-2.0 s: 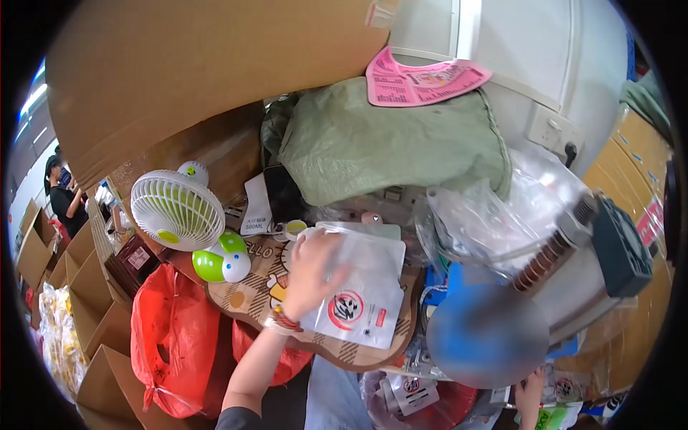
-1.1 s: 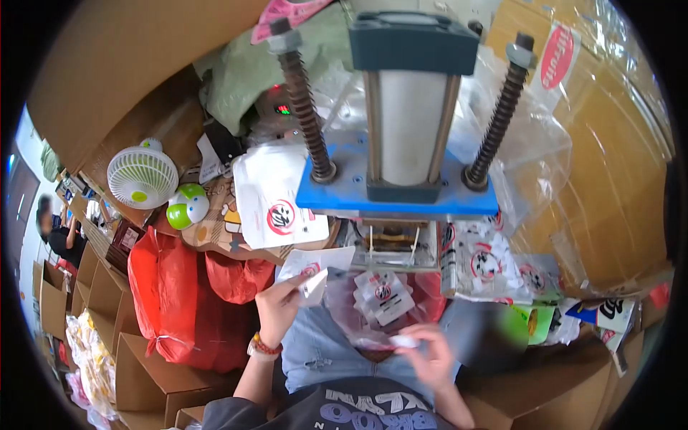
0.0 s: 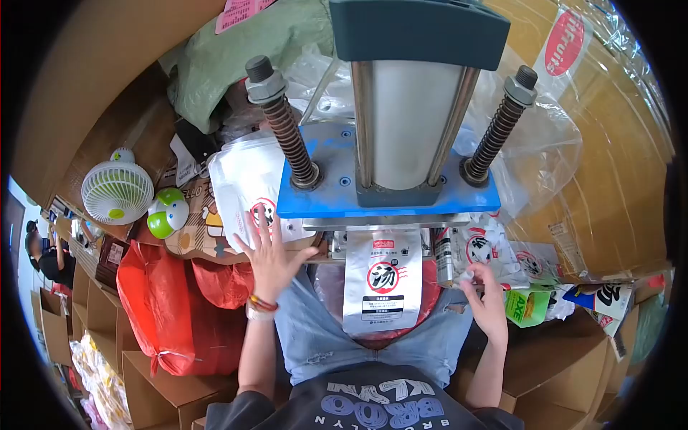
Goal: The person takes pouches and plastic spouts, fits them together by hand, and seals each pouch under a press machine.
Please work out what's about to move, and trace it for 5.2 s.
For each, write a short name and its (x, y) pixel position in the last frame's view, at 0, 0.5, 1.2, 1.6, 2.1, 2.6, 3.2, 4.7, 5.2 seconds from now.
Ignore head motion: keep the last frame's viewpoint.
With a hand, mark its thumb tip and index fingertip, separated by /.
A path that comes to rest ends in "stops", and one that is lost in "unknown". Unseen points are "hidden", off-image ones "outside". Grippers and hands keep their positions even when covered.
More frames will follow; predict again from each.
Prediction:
silver printed pouch: (256, 204) (328, 311) (383, 277) (381, 274) (381, 274) hidden hidden hidden hidden
silver printed pouch: hidden (258, 209) (258, 209) (284, 256) (349, 336) (383, 277) (378, 278) hidden hidden
silver printed pouch: hidden hidden hidden (258, 204) (258, 204) (258, 204) (258, 204) (396, 297) (392, 273)
left hand: (312, 251)/(276, 215) (313, 332)/(324, 318) (373, 263)/(377, 262) (284, 272)/(291, 257) (343, 359)/(358, 345) (376, 260)/(380, 253) (272, 214)/(265, 191) (380, 287)/(383, 279) (313, 255)/(275, 218)
right hand: (463, 286)/(469, 268) (378, 344)/(378, 329) (468, 263)/(473, 251) (442, 299)/(454, 275) (382, 381)/(391, 356) (470, 232)/(480, 220) (474, 242)/(489, 231) (434, 307)/(455, 274) (458, 279)/(461, 266)

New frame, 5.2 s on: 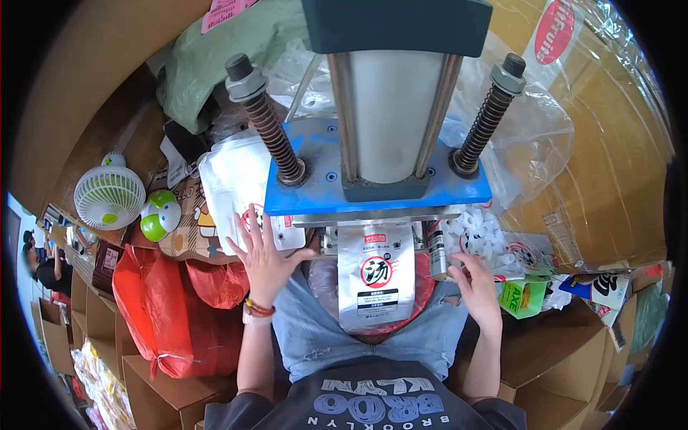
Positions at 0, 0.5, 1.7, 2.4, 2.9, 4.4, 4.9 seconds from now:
silver printed pouch: (247, 212) (327, 302) (382, 265) (382, 265) hidden hidden hidden
silver printed pouch: hidden (248, 212) (248, 212) (355, 324) (379, 275) hidden hidden
silver printed pouch: hidden hidden hidden (255, 217) (255, 217) (377, 277) (377, 282)
silver printed pouch: hidden hidden hidden hidden hidden (252, 220) (287, 280)
left hand: (305, 252)/(265, 216) (317, 317)/(327, 306) (302, 250)/(266, 213) (346, 344)/(356, 329) (366, 252)/(370, 250) (363, 257)/(362, 250) (276, 292)/(282, 278)
right hand: (451, 272)/(455, 259) (376, 340)/(385, 330) (451, 274)/(453, 265) (386, 366)/(392, 353) (449, 257)/(454, 250) (449, 266)/(455, 256) (424, 316)/(439, 299)

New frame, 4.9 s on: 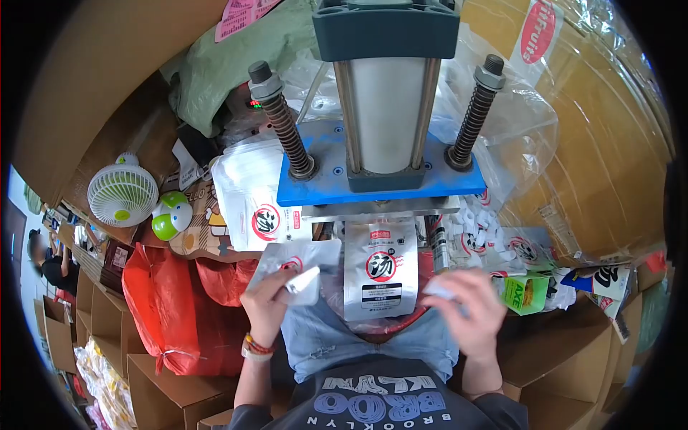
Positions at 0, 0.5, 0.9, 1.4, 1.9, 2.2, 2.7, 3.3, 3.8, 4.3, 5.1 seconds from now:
silver printed pouch: (296, 269) (385, 303) (390, 295) (384, 260) (383, 267) (383, 267) hidden hidden hidden hidden hidden
silver printed pouch: (263, 217) (263, 217) (263, 217) (263, 217) (300, 270) (354, 334) (388, 288) (381, 268) (382, 268) hidden hidden
silver printed pouch: hidden hidden hidden hidden (267, 217) (267, 217) (267, 217) (267, 217) (267, 217) (267, 217) (285, 235)
white plastic spout: (439, 289) (434, 318) (406, 287) hidden hidden hidden hidden hidden hidden hidden hidden
white plastic spout: hidden hidden hidden hidden (426, 312) (397, 369) (409, 266) hidden hidden hidden hidden
left hand: (285, 284)/(291, 271) (348, 319)/(359, 304) (380, 313)/(381, 303) (363, 255)/(360, 245) (280, 294)/(295, 273) (343, 348)/(358, 333) (386, 308)/(388, 302) (368, 259)/(374, 257) (294, 306)/(299, 308) (255, 211)/(221, 200) (296, 258)/(296, 242)
right hand: (426, 302)/(439, 283) (415, 337)/(431, 316) (399, 317)/(409, 268) (459, 271)/(464, 258) (406, 337)/(430, 306) (383, 380)/(388, 355) (408, 291)/(422, 256) (452, 271)/(452, 258) (425, 213)/(423, 205) (403, 210)/(398, 196) (460, 258)/(468, 248)

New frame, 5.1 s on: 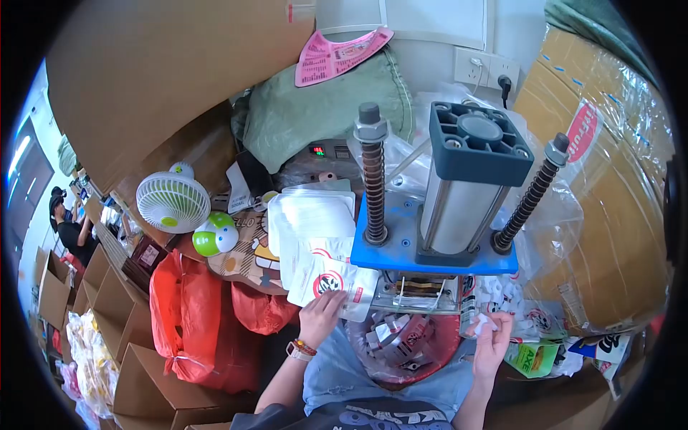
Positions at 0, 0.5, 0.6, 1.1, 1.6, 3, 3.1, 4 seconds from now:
silver printed pouch: (331, 282) (354, 338) (366, 341) (410, 333) (411, 327) hidden hidden hidden
white plastic spout: (480, 322) (450, 364) (445, 348) (424, 285) hidden hidden hidden hidden
left hand: (338, 304)/(342, 290) (352, 360)/(366, 350) (367, 365)/(381, 354) (408, 318)/(411, 319) (336, 379)/(341, 382) outside (296, 403)/(303, 404) (210, 332)/(212, 329)
right hand: (487, 324)/(494, 315) (436, 371)/(454, 355) (415, 376)/(421, 357) (471, 346)/(481, 325) outside outside (432, 402)/(430, 399) (298, 250)/(308, 246)

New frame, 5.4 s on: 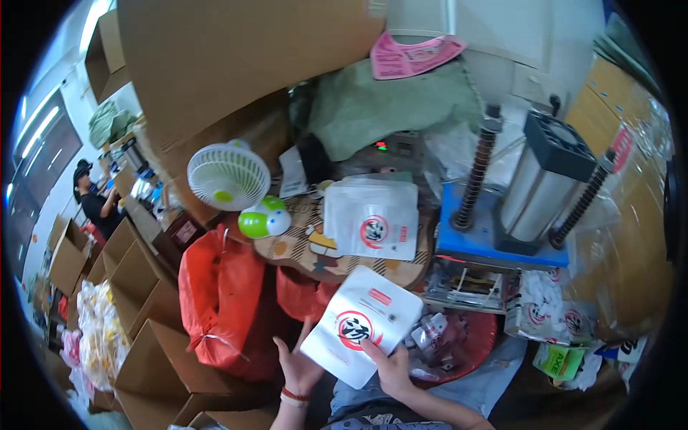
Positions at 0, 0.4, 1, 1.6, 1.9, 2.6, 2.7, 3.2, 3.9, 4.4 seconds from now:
stack of silver pouches: (362, 326) (393, 346) (389, 358) (367, 279) (373, 215) stops
left hand: (282, 336)/(316, 319) (366, 351)/(367, 335) (366, 352)/(372, 343) (343, 286)/(337, 267) (355, 220)/(333, 200) (253, 260)/(244, 246) (219, 279)/(214, 270) (231, 267)/(230, 265) (221, 288)/(216, 285) (300, 372)/(269, 344)
right hand: (360, 347)/(363, 332) (412, 352)/(402, 339) (521, 405)/(508, 406) (541, 362)/(542, 367) (410, 373)/(418, 372) outside outside (284, 413)/(258, 414) (356, 372)/(349, 374) (346, 361)/(336, 338)

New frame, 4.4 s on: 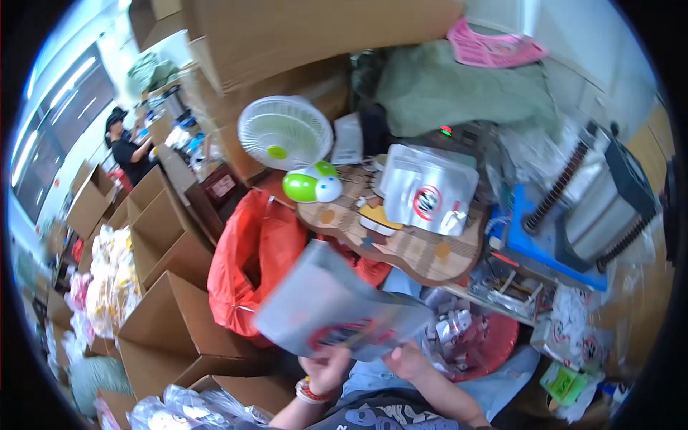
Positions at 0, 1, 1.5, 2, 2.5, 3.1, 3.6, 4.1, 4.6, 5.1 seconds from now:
stack of silver pouches: (339, 309) (453, 340) (452, 368) (439, 325) (434, 207) (444, 215) stops
silver printed pouch: hidden hidden hidden hidden hidden hidden hidden (433, 263) (479, 326) (505, 329)
white plastic spout: hidden hidden hidden hidden hidden hidden hidden hidden (514, 347) (525, 286)
left hand: (339, 355)/(312, 321) (449, 333)/(439, 311) (449, 356)/(445, 339) (424, 307)/(422, 289) (421, 202)/(403, 190) (465, 217)/(462, 184) (462, 238)/(470, 200) (435, 288)/(443, 267) (463, 344)/(483, 336) (506, 317)/(506, 317)
right hand: (389, 348)/(381, 322) (459, 383)/(486, 349) (468, 355)/(455, 347) (539, 409)/(529, 408) (577, 396)/(577, 399) (573, 390)/(573, 394) (573, 340)/(580, 331) (564, 328)/(570, 315) (514, 365)/(525, 350) (565, 343)/(583, 324)

